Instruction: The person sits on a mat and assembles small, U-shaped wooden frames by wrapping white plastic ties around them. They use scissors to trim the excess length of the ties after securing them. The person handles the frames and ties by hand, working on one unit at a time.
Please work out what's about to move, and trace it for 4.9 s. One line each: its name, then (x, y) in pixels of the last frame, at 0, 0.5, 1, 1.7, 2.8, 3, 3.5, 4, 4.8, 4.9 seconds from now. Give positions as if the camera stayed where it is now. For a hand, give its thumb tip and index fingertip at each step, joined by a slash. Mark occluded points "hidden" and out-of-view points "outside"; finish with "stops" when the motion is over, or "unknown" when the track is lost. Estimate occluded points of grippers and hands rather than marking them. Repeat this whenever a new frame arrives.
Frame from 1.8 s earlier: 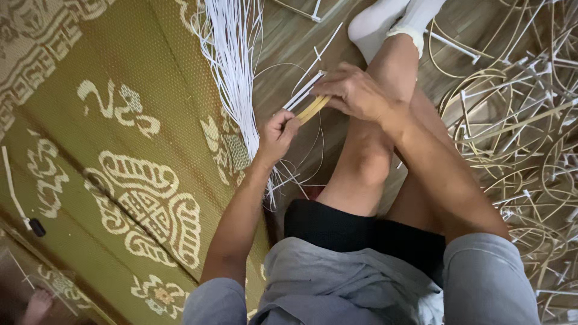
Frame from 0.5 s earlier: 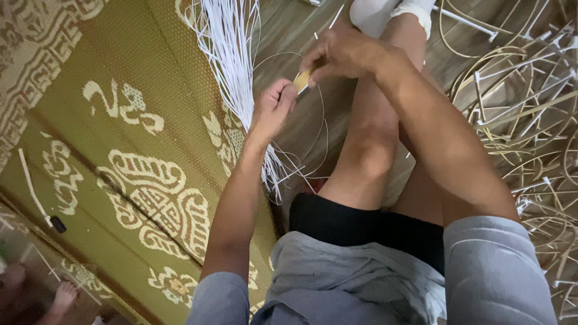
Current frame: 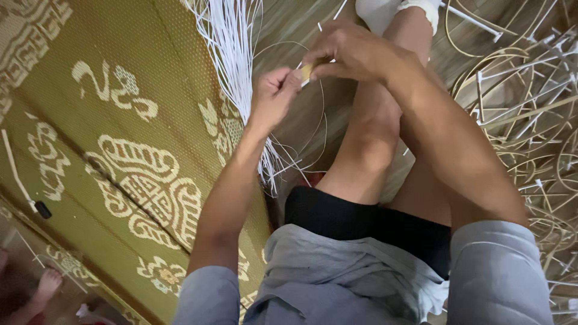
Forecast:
bunch of U-shaped wooden frames with white crossbars: (304, 73) (258, 77) (206, 141) (221, 128) (449, 234) (442, 233) (419, 224) (425, 235) (417, 230) (418, 229)
long white plastic tie: (324, 112) (324, 112) (323, 91) (280, 17) (422, 252) (411, 248) (392, 240) (384, 247) (379, 238) (380, 238)
left hand: (308, 64)/(307, 83) (242, 114)/(250, 113) (194, 189)/(204, 190) (210, 170)/(223, 172) (409, 255)/(399, 252) (402, 249)/(391, 252) (381, 237)/(371, 246) (386, 241)/(372, 252) (376, 236)/(368, 250) (373, 235)/(366, 250)
right hand: (302, 80)/(292, 63) (364, 11)/outside (271, 31)/(275, 31) (294, 17)/(289, 14) (453, 277)/(452, 262) (440, 273)/(438, 258) (424, 267)/(422, 254) (414, 296)/(403, 283) (408, 278)/(396, 280) (410, 278)/(396, 282)

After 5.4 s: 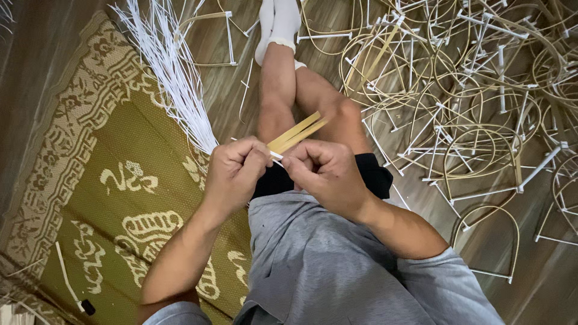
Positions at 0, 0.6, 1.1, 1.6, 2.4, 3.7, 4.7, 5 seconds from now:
bunch of U-shaped wooden frames with white crossbars: (289, 137) (314, 164) (269, 115) (294, 124) (256, 95) (283, 131) (276, 118) (275, 115)
long white plastic tie: (276, 156) (276, 142) (245, 78) (302, 86) (277, 129) (274, 127) (273, 94) (257, 132)
left hand: (262, 151)/(269, 166) (276, 164)/(283, 175) (255, 111)/(260, 117) (281, 126)/(283, 134) (237, 96)/(245, 105) (266, 135)/(274, 146) (276, 123)/(284, 133) (262, 121)/(263, 126)
right hand: (287, 162)/(285, 169) (279, 127)/(277, 125) (289, 167)/(285, 141) (294, 150)/(289, 150) (287, 159)/(282, 162) (267, 122)/(268, 124) (258, 114)/(250, 114) (272, 149)/(262, 144)

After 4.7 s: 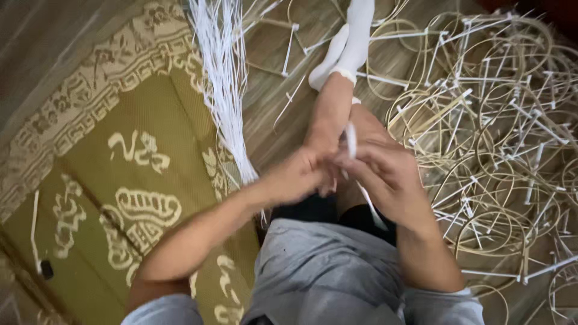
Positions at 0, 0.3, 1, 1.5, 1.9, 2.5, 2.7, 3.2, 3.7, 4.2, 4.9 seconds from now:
bunch of U-shaped wooden frames with white crossbars: (336, 161) (336, 157) (337, 153) (342, 166) (343, 156) (325, 149) (327, 152) (337, 158) (337, 156) (343, 159) (337, 157)
long white plastic tie: (351, 144) (315, 169) (331, 191) (327, 178) (321, 171) (317, 173) (316, 186) (328, 188) (322, 168) (326, 145) (329, 185)
left hand: (335, 166)/(339, 177) (321, 159)/(320, 163) (332, 147)/(322, 159) (327, 163)/(324, 173) (330, 159)/(330, 174) (312, 142)/(314, 152) (316, 142)/(310, 154) (330, 155)/(320, 165) (323, 163)/(319, 172) (332, 161)/(331, 174) (322, 152)/(326, 160)
right hand: (342, 164)/(334, 162) (327, 191)/(321, 185) (334, 190)/(339, 164) (321, 142)/(321, 140) (330, 174)/(333, 166) (320, 198)/(321, 192) (320, 233)/(315, 220) (327, 184)/(322, 176) (316, 131)/(309, 134) (366, 180)/(359, 163) (325, 202)/(325, 202)

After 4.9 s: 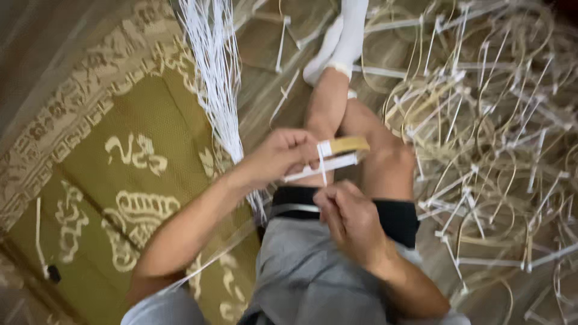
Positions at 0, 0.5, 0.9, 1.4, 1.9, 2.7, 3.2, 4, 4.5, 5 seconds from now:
bunch of U-shaped wooden frames with white crossbars: (331, 151) (332, 151) (331, 155) (332, 151) (331, 149) (329, 145) (351, 137) (351, 149) (335, 157) (349, 154)
long white plastic tie: (323, 179) (330, 189) (327, 174) (314, 143) (318, 133) (313, 150) (320, 170) (311, 190) (348, 127) (399, 144)
left hand: (315, 146)/(320, 154) (324, 145)/(315, 155) (317, 157)/(312, 160) (316, 154)/(316, 166) (331, 163)/(339, 170) (316, 139)/(318, 152) (339, 136)/(335, 133) (343, 157)/(331, 149) (340, 165)/(340, 146) (360, 158)/(354, 142)
right hand: (320, 197)/(320, 196) (348, 180)/(342, 166) (325, 171)/(318, 180) (310, 127)/(305, 128) (318, 156)/(320, 128) (342, 165)/(340, 158) (341, 150)/(336, 149) (388, 149)/(379, 139) (343, 146)/(354, 127) (359, 151)/(357, 137)

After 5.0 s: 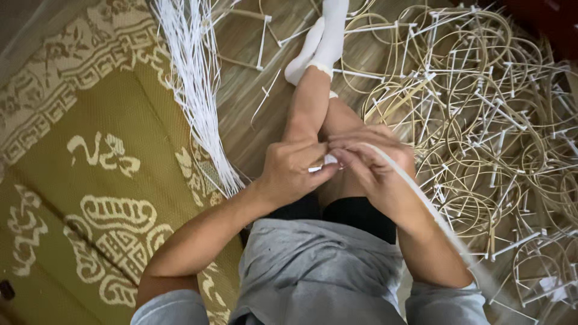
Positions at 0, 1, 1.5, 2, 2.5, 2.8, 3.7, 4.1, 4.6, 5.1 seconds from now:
bunch of U-shaped wooden frames with white crossbars: (329, 161) (338, 163) (336, 164) (336, 165) (332, 171) (333, 173) (332, 169) (328, 165) (342, 166) (346, 167)
long white plastic tie: (375, 152) (347, 197) (345, 182) (316, 203) (329, 168) (323, 134) (345, 200) (347, 197) (379, 162) (377, 183)
left hand: (339, 164)/(333, 149) (327, 160)/(319, 172) (323, 160)/(323, 161) (325, 171)/(322, 159) (321, 170)/(320, 164) (330, 181)/(322, 170) (327, 173)/(323, 162) (323, 170)/(314, 158) (339, 173)/(333, 157) (345, 173)/(340, 158)
right hand: (338, 157)/(337, 145) (330, 204)/(322, 201) (323, 189)/(316, 188) (324, 214)/(320, 206) (320, 159)/(300, 137) (326, 132)/(327, 110) (343, 184)/(338, 149) (364, 208)/(358, 176) (374, 174)/(376, 165) (356, 189)/(360, 183)

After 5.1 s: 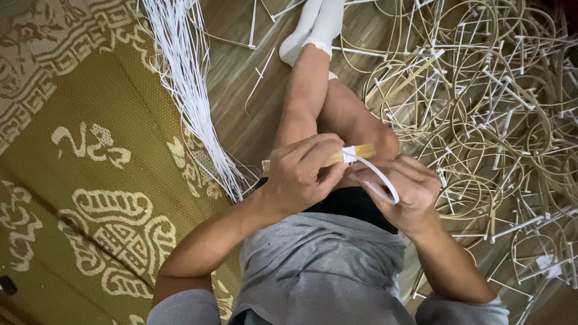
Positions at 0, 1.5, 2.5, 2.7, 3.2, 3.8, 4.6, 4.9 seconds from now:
bunch of U-shaped wooden frames with white crossbars: (344, 155) (350, 157) (350, 158) (351, 155) (352, 156) (348, 156) (339, 172) (338, 173)
long white plastic tie: (377, 172) (383, 168) (387, 167) (388, 168) (387, 171) (368, 186) (352, 203) (350, 207)
left hand: (344, 162)/(338, 146) (351, 166)/(347, 149) (353, 166)/(347, 154) (352, 163)/(347, 151) (353, 165)/(348, 149) (347, 164)/(343, 154) (337, 176)/(334, 167) (334, 177)/(333, 164)
right hand: (355, 178)/(359, 171) (365, 167)/(373, 162) (362, 166)/(381, 161) (363, 164)/(393, 160) (363, 171)/(387, 165) (370, 166)/(384, 141) (355, 163)/(353, 147) (360, 171)/(361, 165)

